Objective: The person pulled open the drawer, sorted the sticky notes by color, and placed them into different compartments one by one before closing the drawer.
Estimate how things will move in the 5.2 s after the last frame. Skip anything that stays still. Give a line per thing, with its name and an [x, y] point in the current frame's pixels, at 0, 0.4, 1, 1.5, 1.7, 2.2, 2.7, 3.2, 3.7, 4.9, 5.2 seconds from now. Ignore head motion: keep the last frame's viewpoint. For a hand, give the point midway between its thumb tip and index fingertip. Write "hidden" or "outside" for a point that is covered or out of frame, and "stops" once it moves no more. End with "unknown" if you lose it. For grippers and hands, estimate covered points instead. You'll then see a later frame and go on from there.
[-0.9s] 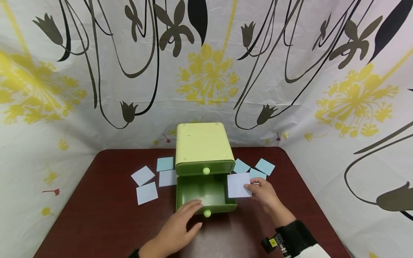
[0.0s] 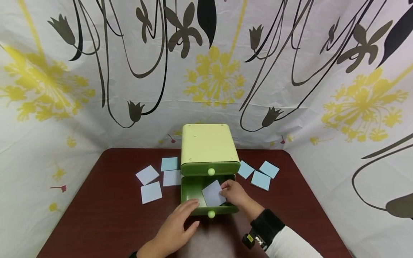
left hand: [202, 214] [200, 213] [198, 214] [192, 210] [184, 204] [161, 194] [154, 191] [155, 190] [154, 192] [154, 195] [153, 195]
right hand: [223, 192] [220, 192] [216, 195] [217, 194] [216, 194] [206, 198] [190, 210] [182, 220] stops

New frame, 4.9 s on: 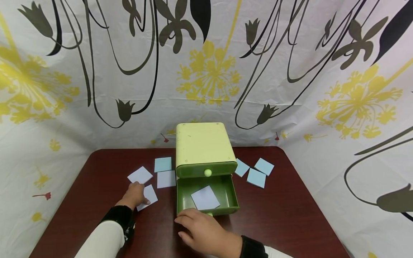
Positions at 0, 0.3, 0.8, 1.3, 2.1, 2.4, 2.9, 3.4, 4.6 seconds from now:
lavender sticky note pad: [147, 197] [147, 198] [147, 198] [148, 199] [161, 191] [177, 192] [207, 197] [217, 199] [213, 199]
left hand: [147, 199] [147, 198] [147, 196] [147, 196] [160, 187] [176, 188] [205, 194] [218, 199] [209, 195]
right hand: [179, 229] [180, 227] [188, 220] [208, 212] [242, 205] [249, 205] [255, 208] [258, 209] [247, 209]

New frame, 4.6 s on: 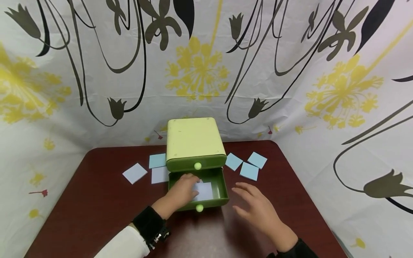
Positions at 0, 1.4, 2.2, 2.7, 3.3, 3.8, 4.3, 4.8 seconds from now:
left hand: [200, 188] [161, 172] [165, 172] [164, 176] stops
right hand: [236, 200] [181, 219] [183, 219] stops

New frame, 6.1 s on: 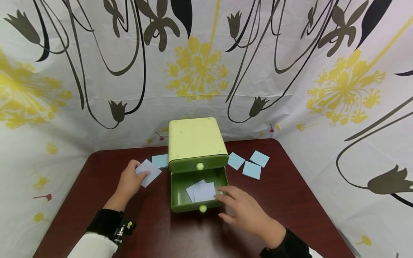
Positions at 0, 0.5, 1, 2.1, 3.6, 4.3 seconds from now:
lavender sticky note pad: [148, 173] [164, 180] [194, 187] [204, 189] [199, 190] [199, 190]
left hand: [145, 171] [162, 180] [193, 187] [208, 187] [175, 184] [149, 182]
right hand: [220, 207] [230, 205] [235, 205] [233, 205] [214, 206] [192, 213]

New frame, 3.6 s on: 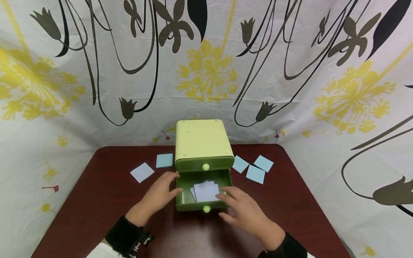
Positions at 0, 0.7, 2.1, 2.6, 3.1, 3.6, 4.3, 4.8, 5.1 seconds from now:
lavender sticky note pad: [142, 172] [142, 172] [144, 170] [145, 170] [144, 170] [144, 170] [145, 171] [145, 170] [148, 164]
left hand: [182, 184] [156, 180] [142, 174] [141, 174] [140, 176] [141, 174] [139, 170] [139, 168] [142, 162]
right hand: [221, 207] [199, 212] [184, 222] [187, 220] [189, 219] [190, 220] [192, 220] [196, 219] [203, 217]

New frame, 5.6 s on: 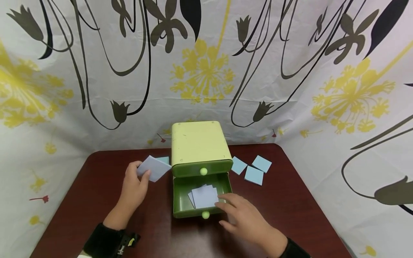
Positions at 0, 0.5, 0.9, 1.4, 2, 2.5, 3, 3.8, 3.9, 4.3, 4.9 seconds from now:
lavender sticky note pad: [154, 168] [188, 185] [201, 192] [206, 196] [205, 196] stops
left hand: [147, 169] [183, 186] [197, 192] [204, 194] [204, 193] [200, 191] [184, 188] [157, 165] [157, 161] [160, 144] [165, 131]
right hand: [220, 215] [231, 212] [236, 212] [238, 213] [238, 213] [237, 212] [241, 212] [244, 222] [243, 226] [233, 234] [220, 232]

